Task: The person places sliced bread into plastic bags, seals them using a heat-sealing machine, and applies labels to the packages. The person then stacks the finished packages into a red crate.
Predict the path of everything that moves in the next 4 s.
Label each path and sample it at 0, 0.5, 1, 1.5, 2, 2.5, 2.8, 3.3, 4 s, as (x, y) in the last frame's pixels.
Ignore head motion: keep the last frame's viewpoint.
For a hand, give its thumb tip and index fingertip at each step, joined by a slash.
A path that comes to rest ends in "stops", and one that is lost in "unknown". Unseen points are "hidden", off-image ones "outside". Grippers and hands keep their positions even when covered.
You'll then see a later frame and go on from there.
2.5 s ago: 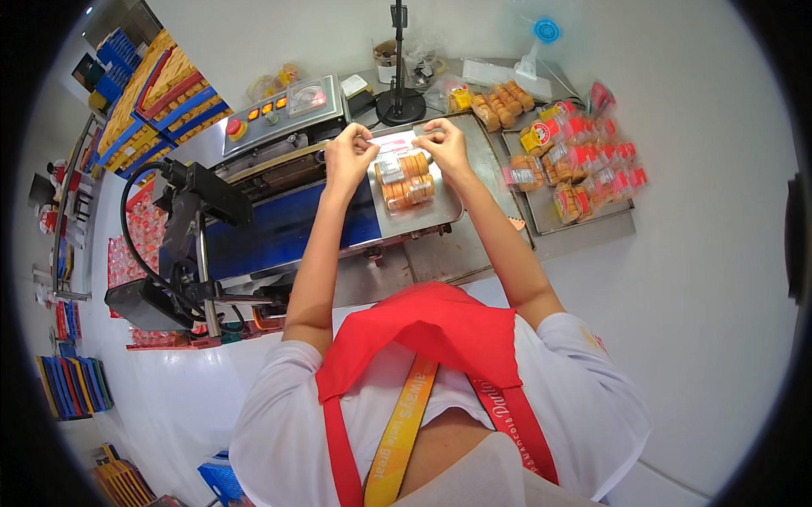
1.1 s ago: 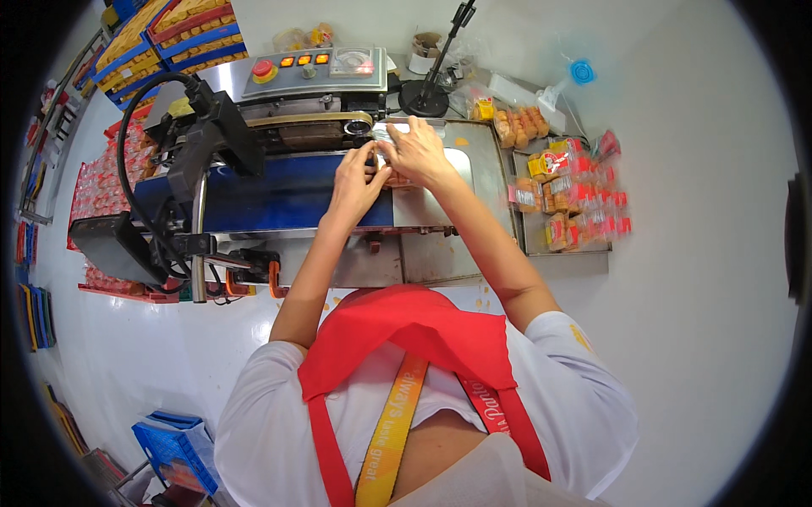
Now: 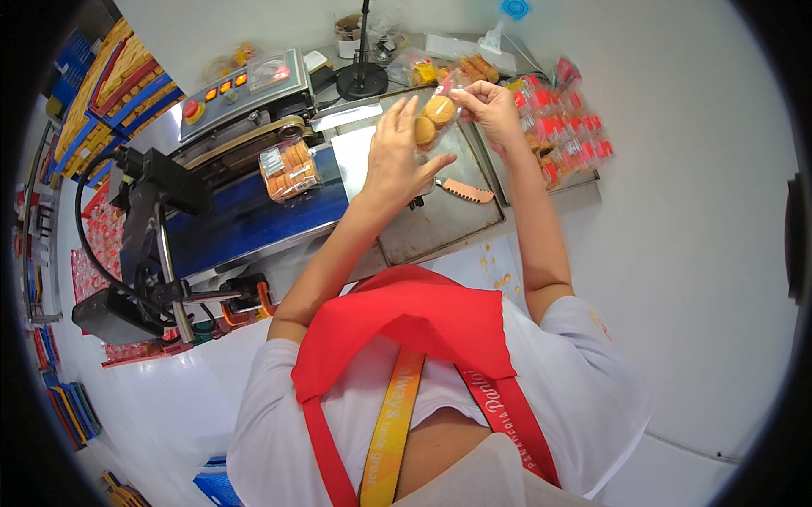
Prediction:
clear bag of sliced bread: (435, 114) (390, 109) (380, 121) (380, 139) (371, 153) (378, 163) (381, 160) (378, 158) (373, 140)
left hand: (447, 148)/(421, 102) (350, 100)/(382, 93) (364, 121)/(355, 112) (350, 125)/(348, 124) (347, 137)/(346, 140) (346, 142)/(353, 136) (349, 134)/(354, 128) (352, 129)/(351, 126) (341, 114)/(335, 108)
right hand: (453, 92)/(457, 99) (409, 117)/(446, 78) (395, 120)/(409, 111) (406, 115)/(407, 113) (398, 130)/(405, 133) (401, 134)/(397, 133) (407, 130)/(401, 129) (395, 123)/(395, 122) (378, 109)/(386, 103)

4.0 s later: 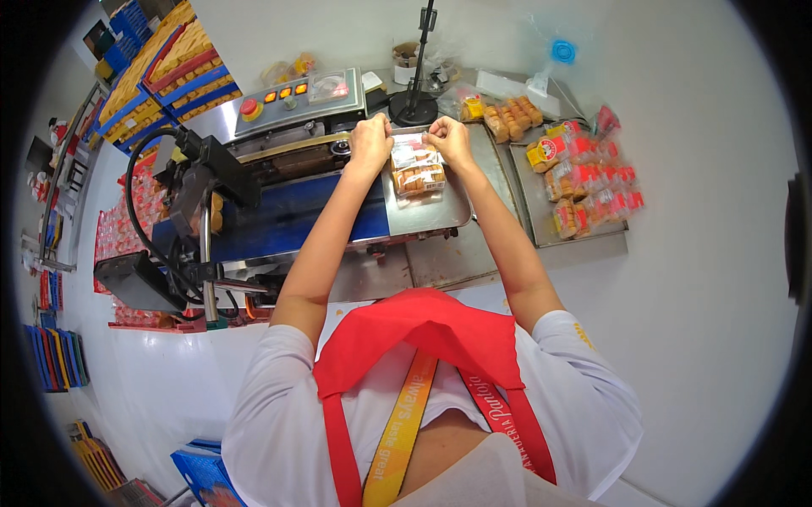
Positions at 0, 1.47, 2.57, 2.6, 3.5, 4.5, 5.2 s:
clear bag of sliced bread: (416, 167) (352, 180) (203, 208) stops
bread bag with red and yellow label: (551, 150) hidden (461, 148) (458, 148) (428, 154) (423, 170) (417, 180)
left hand: (388, 138)/(383, 131) (344, 202)/(335, 180) (436, 122)/(460, 130) (433, 124)/(460, 132) (408, 143)/(404, 132) (400, 143)/(402, 139) (390, 149)/(379, 146)
right hand: (423, 138)/(431, 133) (513, 127)/(515, 129) (497, 110)/(507, 56) (493, 108)/(504, 54) (450, 141)/(452, 134) (443, 141)/(440, 138) (439, 146)/(457, 129)

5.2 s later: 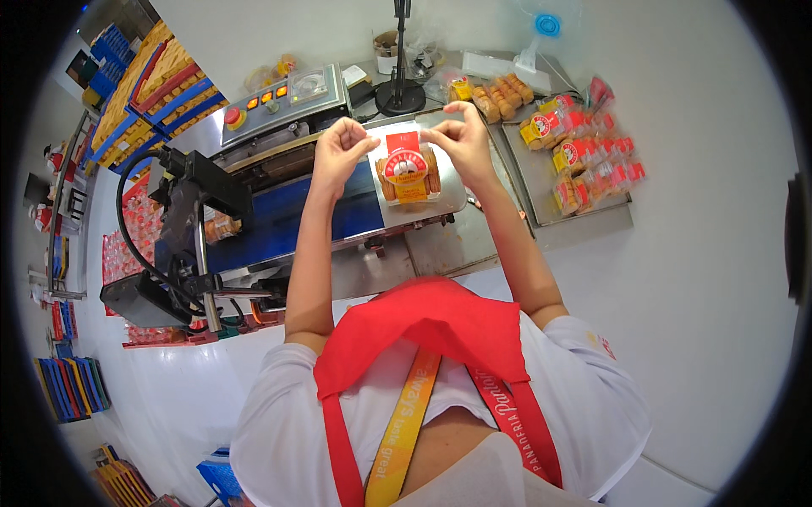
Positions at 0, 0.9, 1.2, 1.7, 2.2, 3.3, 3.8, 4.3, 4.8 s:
bread bag with red and yellow label: (406, 169) (404, 153) (402, 158) (374, 163) (335, 194) stops
bread bag with red and yellow label: hidden hidden hidden hidden hidden (145, 313) (148, 283) (103, 301) (115, 291)
left hand: (376, 140)/(365, 138) (374, 134)/(375, 128) (372, 136)/(370, 127) (366, 180)/(350, 156) (383, 311)/(376, 288) (273, 431)/(279, 431) (158, 388)/(162, 384) (131, 301)/(132, 281) (139, 281)/(142, 277)
right hand: (425, 132)/(443, 113) (407, 125)/(406, 123) (385, 139)/(381, 132) (366, 140)/(366, 131) (359, 142)/(357, 112) (161, 288)/(157, 269) (180, 283)/(180, 260) (126, 300)/(126, 279) (138, 277)/(142, 277)

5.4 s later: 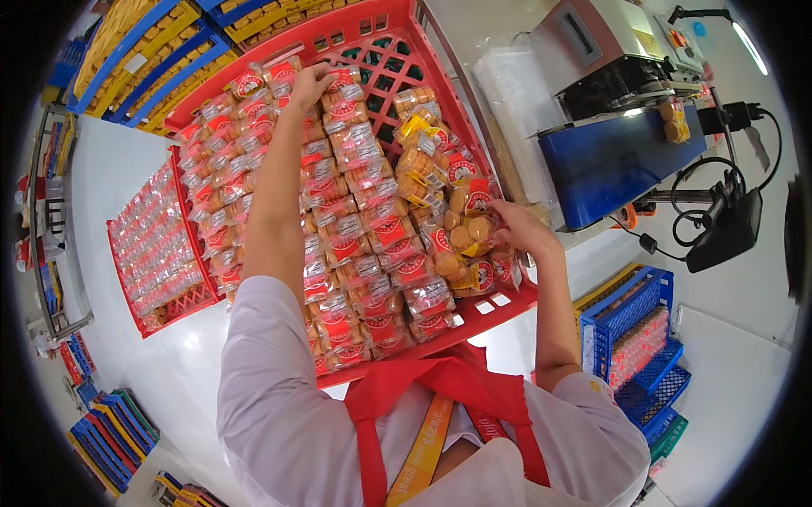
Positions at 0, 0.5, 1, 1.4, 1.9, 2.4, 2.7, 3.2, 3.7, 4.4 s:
bread bag with red and yellow label: (473, 200) (364, 44) (336, 67) (335, 81) (334, 79) (333, 75) (333, 75) hidden hidden hidden
clear bag of sliced bread: (416, 104) (416, 104) (416, 104) (400, 109) (374, 64) (333, 26) (339, 65) (329, 71) (304, 87) hidden
bread bag with red and yellow label: (421, 132) (421, 132) (421, 132) (421, 132) (421, 132) (421, 132) (421, 132) (393, 118) (360, 245) (343, 302)
left hand: (337, 75)/(331, 78) (338, 87)/(337, 86) (345, 29)/(343, 34) (350, 54)/(343, 53) (365, 56)/(356, 43) (296, 13)/(289, 8) (352, 39)/(335, 43) (361, 81)/(343, 59) (351, 244)/(336, 206) (332, 286)/(335, 287)
right hand: (492, 234)/(491, 215) (379, 34)/(379, 30) (405, 86)/(408, 75) (407, 122)/(414, 97) (381, 55)/(392, 35) (345, 23)/(338, 9) (372, 74)/(373, 48) (397, 129)/(406, 109) (395, 220)/(398, 220) (353, 300)/(362, 295)

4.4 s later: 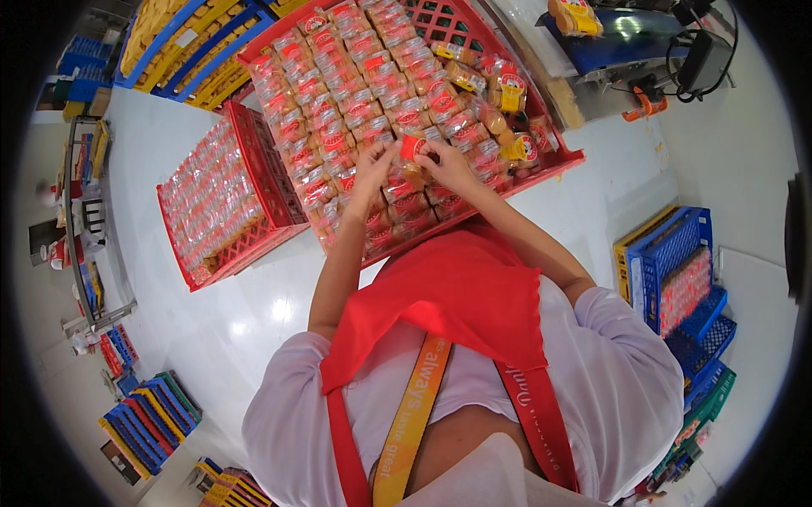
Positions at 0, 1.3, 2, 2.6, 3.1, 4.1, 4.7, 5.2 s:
bread bag with red and yellow label: (574, 15) (574, 15) (574, 15) (574, 15) (574, 15) (574, 15) (574, 15) (495, 68)
bread bag with red and yellow label: (409, 158) (415, 167) (413, 171) (372, 174) (371, 163) stops
clear bag of sliced bread: (492, 120) (492, 120) (492, 120) (480, 113) (434, 130) (383, 101) stops
bread bag with red and yellow label: (519, 150) (519, 150) (519, 150) (519, 150) (519, 150) (524, 116) (512, 156) (517, 146)
bread bag with red and yellow label: (509, 86) (509, 86) (509, 86) (509, 86) (509, 86) (509, 86) (500, 113) (481, 107)
left hand: (398, 146)/(400, 151) (415, 160)/(417, 161) (414, 161)/(414, 167) (387, 168)/(384, 164) (428, 135)/(427, 106) (514, 131)/(507, 108) (512, 163)/(511, 148) (516, 140)/(506, 135)
right hand: (417, 159)/(424, 158) (424, 159)/(427, 165) (424, 162)/(425, 172) (477, 132)/(486, 107) (519, 124)/(528, 113) (527, 180)/(520, 174) (511, 123)/(502, 109) (478, 66)/(485, 48)

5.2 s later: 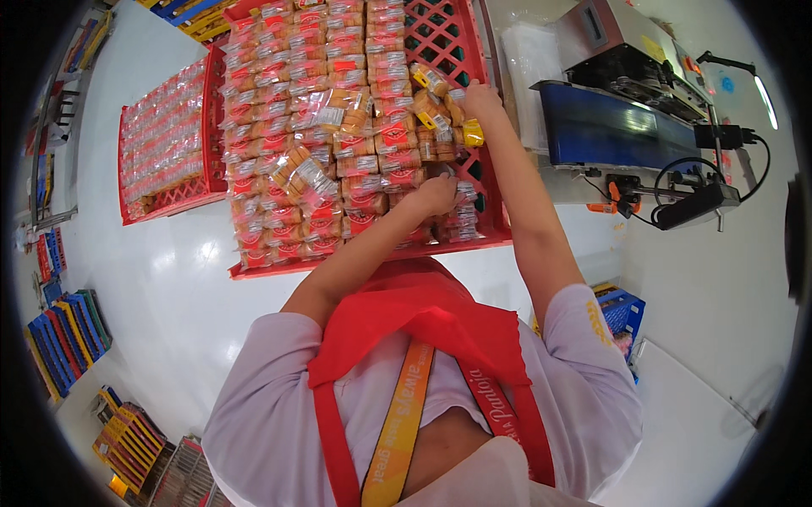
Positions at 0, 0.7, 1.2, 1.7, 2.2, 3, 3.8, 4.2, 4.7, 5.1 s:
bread bag with red and yellow label: (467, 114) (467, 125) (467, 125) (471, 128) (454, 140) (438, 146) (441, 147) hidden hidden hidden
clear bag of sliced bread: (336, 112) (336, 112) (336, 112) (336, 112) (336, 112) (336, 112) (345, 112) (359, 111) (396, 80) (436, 89)
clear bag of sliced bread: (430, 80) (430, 80) (430, 80) (430, 80) (430, 80) (430, 80) (431, 87) (431, 119) stops
bread bag with red and yellow label: (439, 146) (447, 176) (454, 182) (454, 182) hidden hidden hidden hidden hidden hidden
clear bag of sliced bread: (431, 112) (432, 119) (454, 159) (451, 157) hidden hidden hidden hidden hidden hidden
left hand: (461, 192)/(455, 182) (439, 103)/(419, 82) (431, 172)/(452, 152) (439, 143)/(444, 141) (418, 133)/(434, 122) (421, 129)/(436, 105) (355, 123)/(344, 88) (343, 98)/(331, 101) (386, 80)/(380, 59) (329, 190)/(289, 155)
right hand: (456, 102)/(472, 85) (461, 188)/(461, 172) (453, 101)/(451, 96) (474, 114)/(470, 112) (460, 157)/(454, 145) (465, 143)/(470, 137) (440, 83)/(443, 77) (437, 109)/(428, 97) (414, 85)/(402, 57) (445, 90)/(440, 79)

